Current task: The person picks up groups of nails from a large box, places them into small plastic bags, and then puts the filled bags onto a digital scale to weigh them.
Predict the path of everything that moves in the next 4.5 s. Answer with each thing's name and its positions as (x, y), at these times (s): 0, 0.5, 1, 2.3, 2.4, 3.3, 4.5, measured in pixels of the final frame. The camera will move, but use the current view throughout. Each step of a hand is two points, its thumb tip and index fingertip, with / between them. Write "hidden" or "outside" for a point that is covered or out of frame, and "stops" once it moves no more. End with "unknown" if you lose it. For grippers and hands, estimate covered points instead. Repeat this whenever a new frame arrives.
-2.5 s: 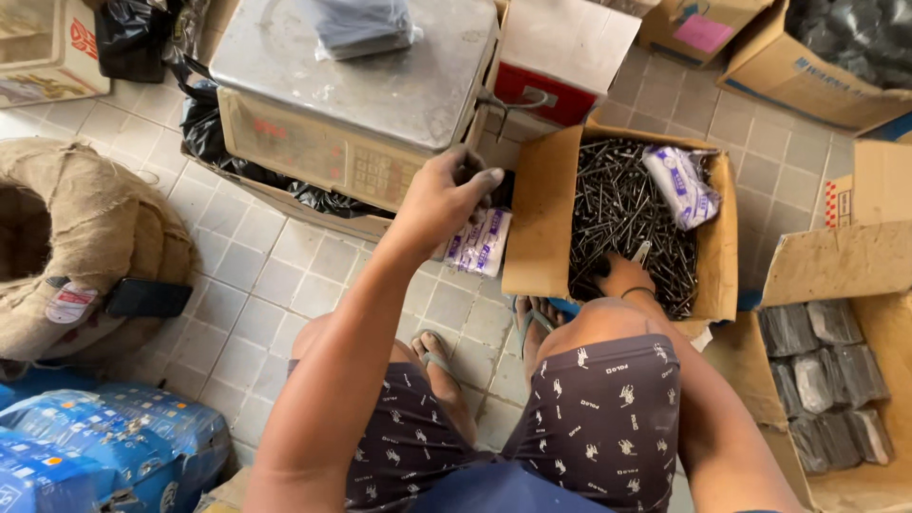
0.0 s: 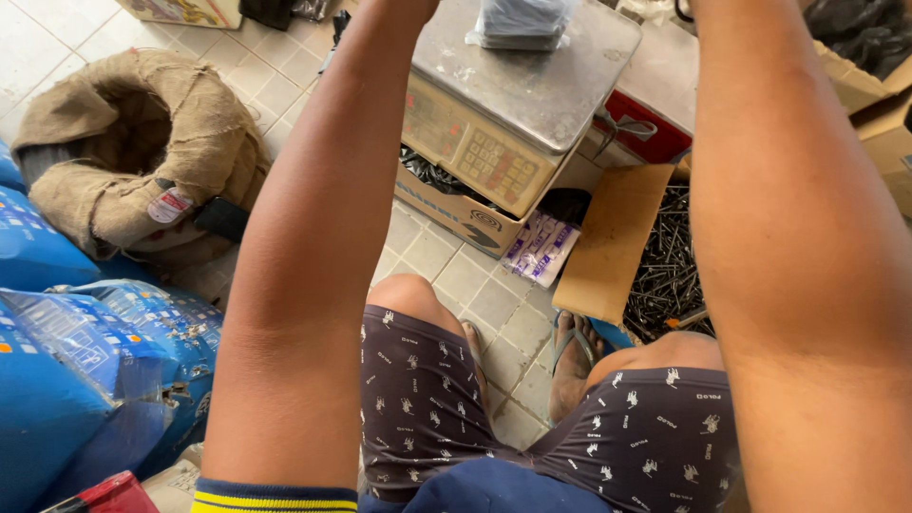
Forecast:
small clear plastic bag of nails: (522, 20) (659, 118) (809, 225) (688, 312) (691, 316) (731, 294) (749, 264)

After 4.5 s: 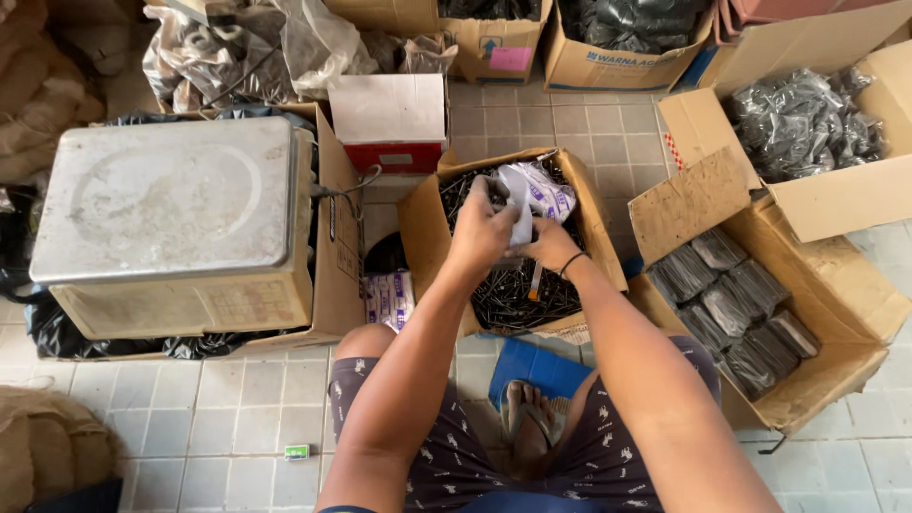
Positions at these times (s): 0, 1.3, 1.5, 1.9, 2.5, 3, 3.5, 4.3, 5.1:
small clear plastic bag of nails: (514, 214) (494, 209) (497, 206) (492, 212) (496, 226) (497, 221) (495, 222) (487, 231) (484, 225)
left hand: (512, 215)/(507, 202) (497, 215)/(486, 186) (501, 214)/(497, 200) (482, 200)/(485, 198) (461, 204)/(488, 203) (495, 211)/(476, 187) (493, 217)/(484, 192) (491, 211)/(497, 190) (497, 214)/(488, 187)
right hand: (497, 255)/(504, 231) (509, 204)/(514, 195) (507, 216)/(515, 203) (506, 208)/(509, 199) (513, 186)/(520, 182) (501, 222)/(514, 202) (495, 231)/(509, 211) (507, 233)/(497, 230) (487, 229)/(495, 216)

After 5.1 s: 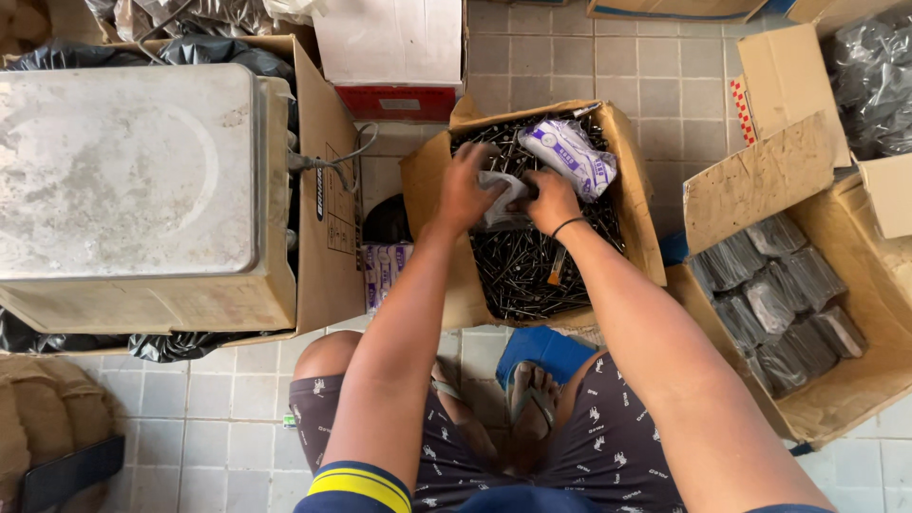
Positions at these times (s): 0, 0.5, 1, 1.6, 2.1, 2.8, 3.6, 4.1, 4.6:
small clear plastic bag of nails: (502, 201) (500, 204) (503, 203) (511, 207) (523, 205) (515, 208) stops
left hand: (518, 191)/(510, 156) (503, 197)/(501, 186) (504, 195)/(497, 176) (504, 203)/(508, 196) (519, 213)/(520, 217) (518, 210)/(513, 194) (501, 197)/(519, 188) (505, 204)/(518, 196) (503, 200)/(510, 192)
right hand: (505, 204)/(515, 188) (507, 205)/(508, 178) (498, 191)/(505, 176) (502, 191)/(507, 178) (517, 188)/(511, 178) (528, 191)/(516, 179) (523, 196)/(511, 189) (523, 209)/(510, 198) (502, 214)/(507, 188)

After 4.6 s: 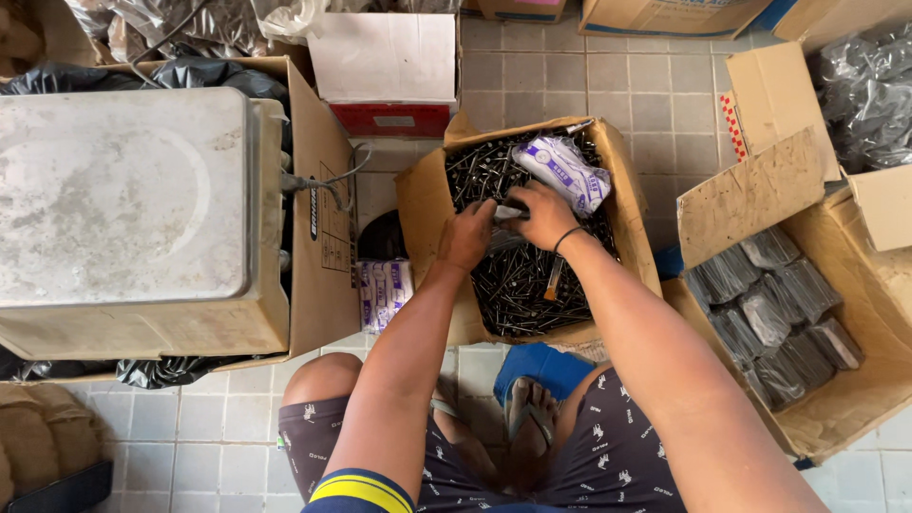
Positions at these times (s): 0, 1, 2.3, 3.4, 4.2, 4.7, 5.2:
small clear plastic bag of nails: (506, 225) (513, 232) (498, 236) (510, 236) (518, 233) (521, 233) (526, 231)
left hand: (497, 213)/(504, 205) (505, 228)/(512, 216) (503, 231)/(509, 221) (509, 229)/(508, 221) (510, 226)/(508, 230) (516, 226)/(522, 231) (524, 221)/(525, 217)
right hand: (496, 227)/(501, 201) (518, 213)/(510, 198) (515, 236)/(502, 236) (511, 223)/(502, 210) (522, 228)/(519, 213) (524, 224)/(515, 204) (549, 287)/(556, 258)

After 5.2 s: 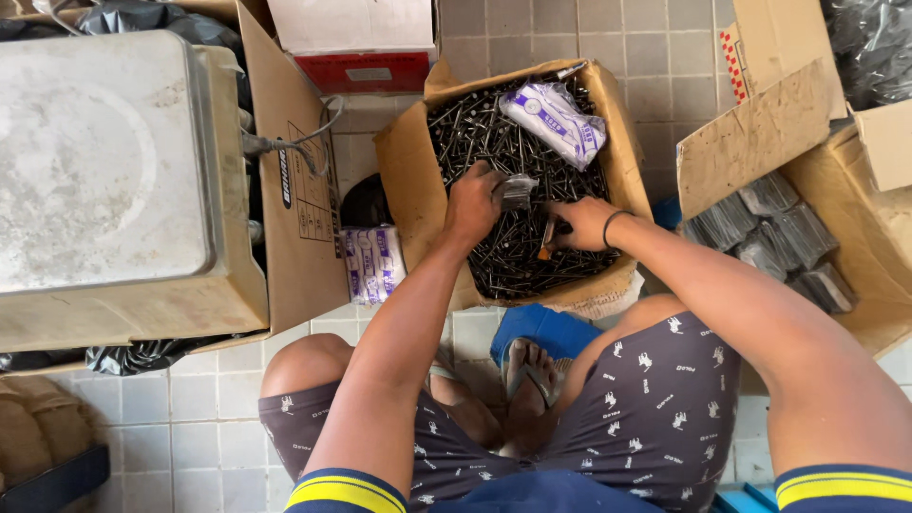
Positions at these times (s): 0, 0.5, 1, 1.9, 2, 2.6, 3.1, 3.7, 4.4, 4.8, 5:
small clear plastic bag of nails: (516, 192) (512, 188) (511, 191) (508, 195) (507, 198) (509, 193) (502, 198) stops
metal stapler with orange tip: (549, 237) (575, 176) (546, 159) (525, 170) (520, 173) (519, 167) (535, 150) (500, 174) stops
left hand: (514, 181)/(515, 177) (511, 181)/(514, 175) (508, 183)/(511, 176) (506, 190)/(517, 179) (508, 190)/(518, 178) (509, 187)/(520, 179) (495, 188)/(497, 173) (493, 191)/(493, 172) (505, 209)/(501, 161) (508, 205)/(505, 166) (504, 199)/(504, 166)
right hand: (542, 250)/(548, 220) (572, 198)/(573, 168) (544, 159)/(553, 140) (506, 185)/(519, 164) (500, 190)/(513, 174) (502, 182)/(512, 175) (514, 162)/(524, 141) (489, 196)/(494, 173) (491, 189)/(500, 180) stops

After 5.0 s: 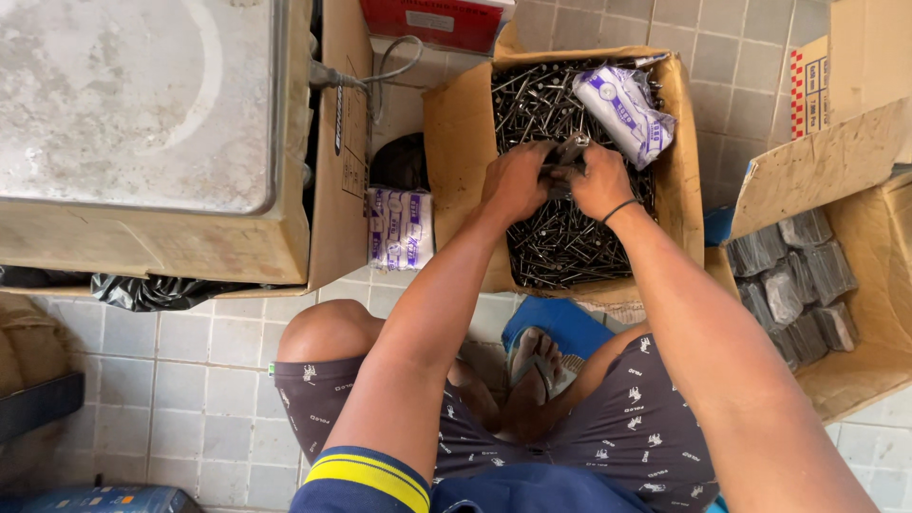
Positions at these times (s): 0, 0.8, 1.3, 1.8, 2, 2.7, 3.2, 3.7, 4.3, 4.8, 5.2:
small clear plastic bag of nails: (556, 185) (549, 184) (537, 188) (532, 188) (532, 188) (527, 188) (530, 185) (550, 177) (569, 158) (562, 159) (539, 168)
metal stapler with orange tip: (567, 155) (569, 135) (547, 149) (538, 154) (537, 152) (528, 162) (535, 154) (584, 112) (575, 124) hidden hidden
left hand: (559, 184)/(564, 149) (535, 172)/(537, 162) (525, 160)/(527, 151) (524, 157)/(523, 157) (525, 161)/(525, 155) (526, 189)/(525, 157) (536, 177)/(537, 146) (549, 207)/(538, 140) (554, 174)/(563, 135) (582, 162)/(551, 151) (517, 145)/(523, 140)
right hand: (551, 164)/(557, 161) (546, 159)/(555, 141) (525, 168)/(532, 156) (519, 172)/(529, 162) (521, 169)/(528, 163) (516, 171)/(526, 137) (531, 163)/(533, 150) (556, 122)/(569, 114) (582, 123)/(590, 126) (591, 147)/(560, 147) (526, 170)/(534, 146)

